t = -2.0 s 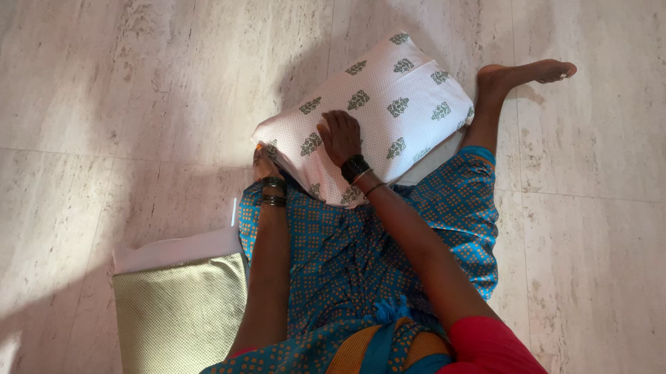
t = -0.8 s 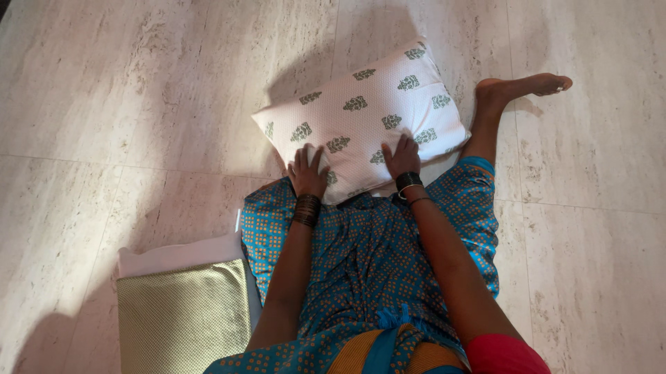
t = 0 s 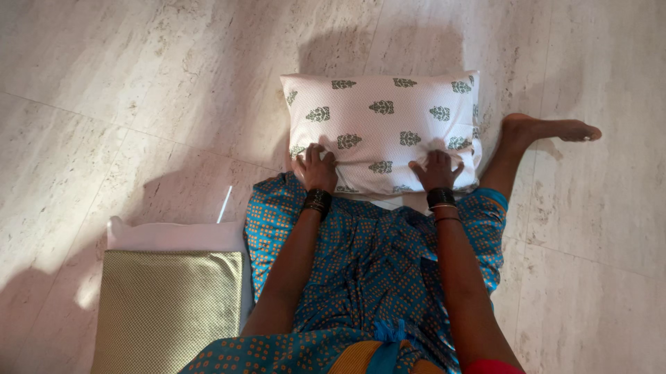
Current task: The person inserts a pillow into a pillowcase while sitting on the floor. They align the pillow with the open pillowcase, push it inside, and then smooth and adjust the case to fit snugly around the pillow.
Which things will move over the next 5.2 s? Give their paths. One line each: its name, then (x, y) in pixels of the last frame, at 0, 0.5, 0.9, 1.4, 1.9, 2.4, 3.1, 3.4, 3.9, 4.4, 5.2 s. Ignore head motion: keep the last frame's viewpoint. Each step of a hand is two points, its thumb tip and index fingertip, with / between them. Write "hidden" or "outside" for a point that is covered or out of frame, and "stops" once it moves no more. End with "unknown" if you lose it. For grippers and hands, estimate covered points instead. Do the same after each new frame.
pillow in green-patterned white pillowcase: (383, 133) (380, 136) (384, 148) (390, 143) (383, 142) (383, 146) (380, 142) (367, 139) (370, 138) (369, 138) (372, 126)
left hand: (335, 163)/(332, 158) (320, 156)/(318, 152) (388, 119)/(380, 95) (374, 135)/(371, 112) (376, 136)/(371, 114) (373, 136)/(368, 114) (346, 141)/(334, 117) (334, 142)/(319, 119) (336, 142)/(320, 120) (337, 143)/(321, 121) (324, 141)/(307, 118)
right hand: (410, 163)/(430, 153) (410, 182)/(414, 182) (392, 203)/(398, 203) (363, 155)/(374, 139) (432, 134)/(455, 125) (371, 157)/(387, 136) (425, 140)/(448, 127) (382, 119)/(395, 106) (388, 144)/(409, 129) (382, 148)/(402, 132) (433, 146)/(450, 134)

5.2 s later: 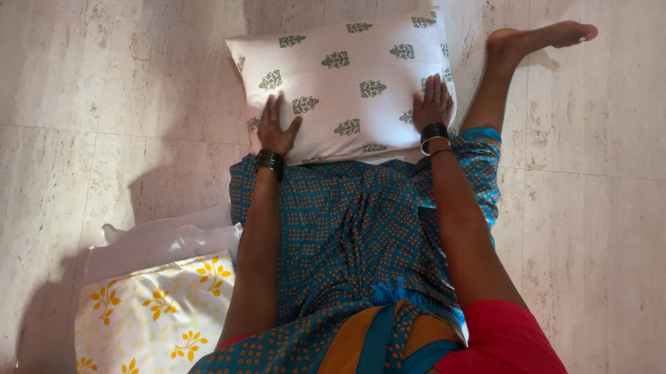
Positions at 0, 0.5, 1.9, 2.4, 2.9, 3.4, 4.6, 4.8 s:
pillow in green-patterned white pillowcase: (346, 89) (351, 89) (366, 73) (372, 68) (380, 67) (374, 67) (400, 70) (394, 71)
left hand: (298, 119)/(273, 98) (272, 115)/(255, 117) (254, 110)/(254, 115) (284, 113)/(289, 119) (318, 141)/(315, 149) (304, 132)/(306, 141) (399, 109)/(392, 83) (395, 111)/(389, 85)
right hand: (416, 95)/(432, 76) (313, 124)/(321, 94) (407, 125)/(404, 126) (404, 145)/(412, 144) (446, 134)/(448, 137) (414, 136)/(432, 127) (400, 171)/(400, 173) (397, 162)/(398, 163)

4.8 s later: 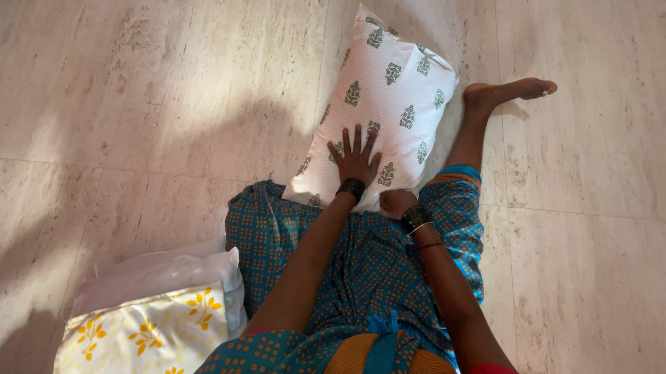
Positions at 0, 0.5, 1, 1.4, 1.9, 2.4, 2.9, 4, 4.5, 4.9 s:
pillow in green-patterned white pillowcase: (377, 119) (374, 123) (361, 108) (345, 116) (334, 124) (332, 117) (338, 121) (308, 178) (290, 174) (305, 171)
left hand: (379, 154)/(373, 131) (373, 157)/(367, 134) (335, 120)/(336, 99) (330, 140)/(319, 117) (332, 146)/(317, 123) (313, 119)/(296, 95) (337, 181)/(327, 156) (294, 249)/(295, 239) (252, 236)/(247, 221) (283, 247)/(277, 238)
right hand: (383, 200)/(384, 200) (380, 125)/(393, 105) (359, 145)/(386, 130) (326, 151)/(332, 135) (357, 126)/(372, 105) (360, 138)/(380, 119) (422, 169)/(428, 165) (408, 213)/(410, 199) (374, 203)/(374, 195) (396, 197)/(398, 196)

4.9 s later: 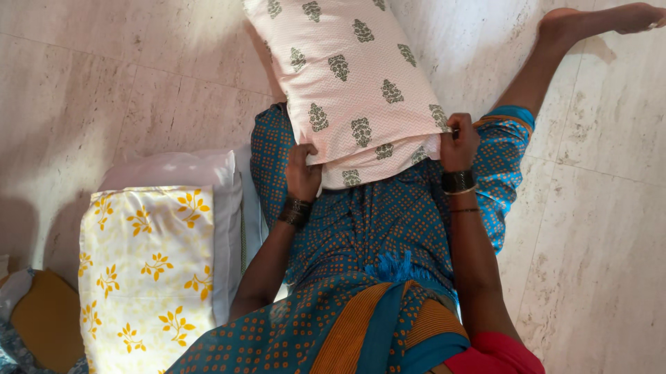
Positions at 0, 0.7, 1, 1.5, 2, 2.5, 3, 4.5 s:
pillow in green-patterned white pillowcase: (352, 81) (410, 94) (411, 98) (409, 105) (409, 110) (416, 102) (412, 95) (378, 41)
left hand: (318, 161)/(313, 150) (332, 143)/(331, 137) (324, 148)/(323, 145) (312, 155)/(311, 145) (311, 162)/(317, 158) (393, 122)/(385, 95) (349, 111)/(334, 107) (296, 64)/(292, 57)
right hand: (446, 125)/(450, 122) (476, 179)/(486, 170) (474, 188)/(475, 186) (475, 198)/(480, 195) (471, 207)/(473, 203) (402, 135)/(417, 116) (474, 119)/(482, 116) (489, 25)/(489, 40)

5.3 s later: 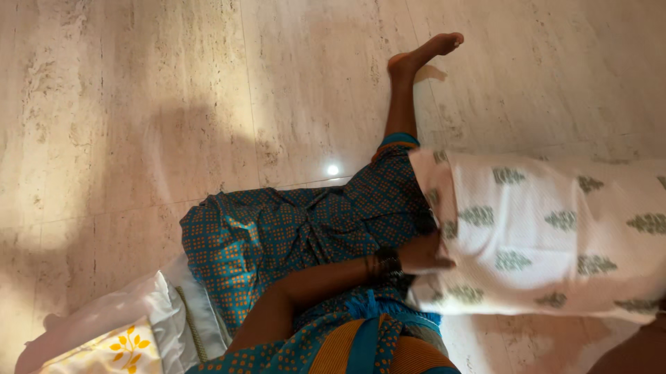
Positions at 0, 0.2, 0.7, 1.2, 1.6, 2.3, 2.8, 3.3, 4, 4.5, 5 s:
pillow in green-patterned white pillowcase: (546, 237) (572, 289) (468, 321) (468, 321) (468, 321) (468, 321) (468, 321) hidden hidden hidden hidden
yellow floral pillowcase: (109, 353) (109, 353) (109, 353) (109, 353) (109, 353) (189, 302) (277, 156) (305, 168) (313, 173) (312, 165) (293, 189)
plain white pillow: (109, 327) (109, 327) (109, 327) (109, 327) outside outside (226, 196) (248, 193) (242, 198) stops
left hand: (452, 267)/(450, 227) (452, 335)/(459, 319) (398, 282)/(401, 252) (325, 357)/(327, 324) outside/(328, 345) (242, 280)/(258, 270) (232, 195)/(247, 182) (267, 202)/(239, 191) (270, 208)/(255, 198) (287, 203)/(290, 196) (241, 248)/(236, 236)
right hand: (641, 257)/(641, 257) (632, 259)/(629, 259) (565, 222)/(560, 214) (216, 302)/(201, 290) (142, 333)/(132, 286) (279, 233)/(281, 209) (355, 187)/(372, 169) (365, 212)/(373, 195) (370, 135)/(373, 127) (298, 242)/(295, 241) (366, 202)/(368, 199)

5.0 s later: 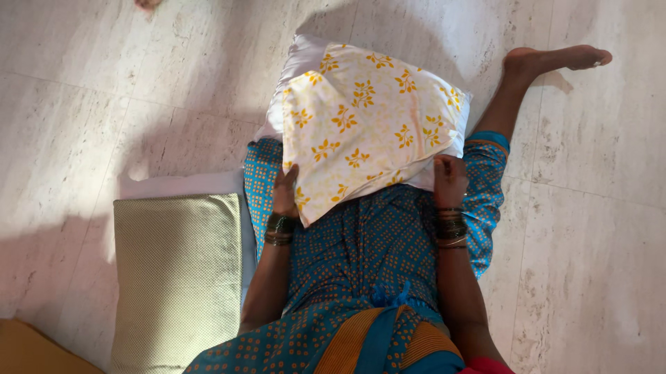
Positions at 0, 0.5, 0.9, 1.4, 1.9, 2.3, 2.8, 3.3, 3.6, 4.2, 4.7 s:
yellow floral pillowcase: (364, 125) (347, 125) (371, 78) (325, 36) (307, 44) (306, 42) (309, 45) (309, 55) (300, 53) (293, 37) (294, 30)
plain white pillow: (369, 114) (369, 114) (369, 114) (369, 114) (375, 112) (377, 105) (440, 179) (432, 203) (419, 199) (400, 168) (416, 120)
left hand: (296, 168)/(293, 155) (294, 198)/(284, 166) (288, 64)/(289, 45) outside (309, 97)/(298, 85) (300, 98)/(295, 93) (303, 114)/(300, 93) (308, 114)/(302, 95) (298, 122)/(294, 95) (299, 119)/(297, 102) (308, 128)/(313, 105)
right hand: (438, 160)/(440, 157) (445, 92)/(462, 90) (488, 41)/(504, 27) (417, 148)/(421, 122) (362, 160)/(367, 123) (392, 123)/(374, 102) (495, 212)/(487, 173) (442, 114)/(452, 96) (414, 131)/(421, 121) (348, 103)/(349, 92) (420, 39)/(423, 29)

